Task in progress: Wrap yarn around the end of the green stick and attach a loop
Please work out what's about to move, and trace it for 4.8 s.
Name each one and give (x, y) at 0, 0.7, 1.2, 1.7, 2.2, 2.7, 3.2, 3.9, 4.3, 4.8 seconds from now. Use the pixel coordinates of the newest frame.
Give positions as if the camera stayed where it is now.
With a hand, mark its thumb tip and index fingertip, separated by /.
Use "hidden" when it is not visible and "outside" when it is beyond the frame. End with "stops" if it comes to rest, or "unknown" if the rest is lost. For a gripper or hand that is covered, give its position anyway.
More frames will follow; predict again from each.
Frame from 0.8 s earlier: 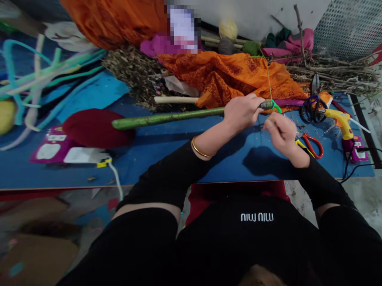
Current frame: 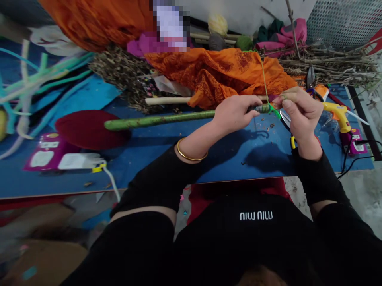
green stick with dark red leaf and green loop: (173, 118) (162, 113) (167, 116) (171, 119) (175, 122) (161, 113) (159, 111) (167, 114) stops
thin green yarn strand: (266, 86) (267, 81) (273, 91) (271, 89) (271, 91) (263, 75) (263, 78) (260, 87) (259, 88) (259, 90)
left hand: (257, 114)/(262, 108) (249, 97)/(254, 92) unknown
right hand: (282, 102)/(271, 104) (259, 123)/(259, 128) (268, 108)/(264, 110) (265, 101)/(264, 100) (259, 109)/(266, 113) (263, 101)/(264, 106) (262, 116)/(259, 122) (254, 125)/(260, 136) (275, 107)/(265, 114) (279, 108)/(271, 112)

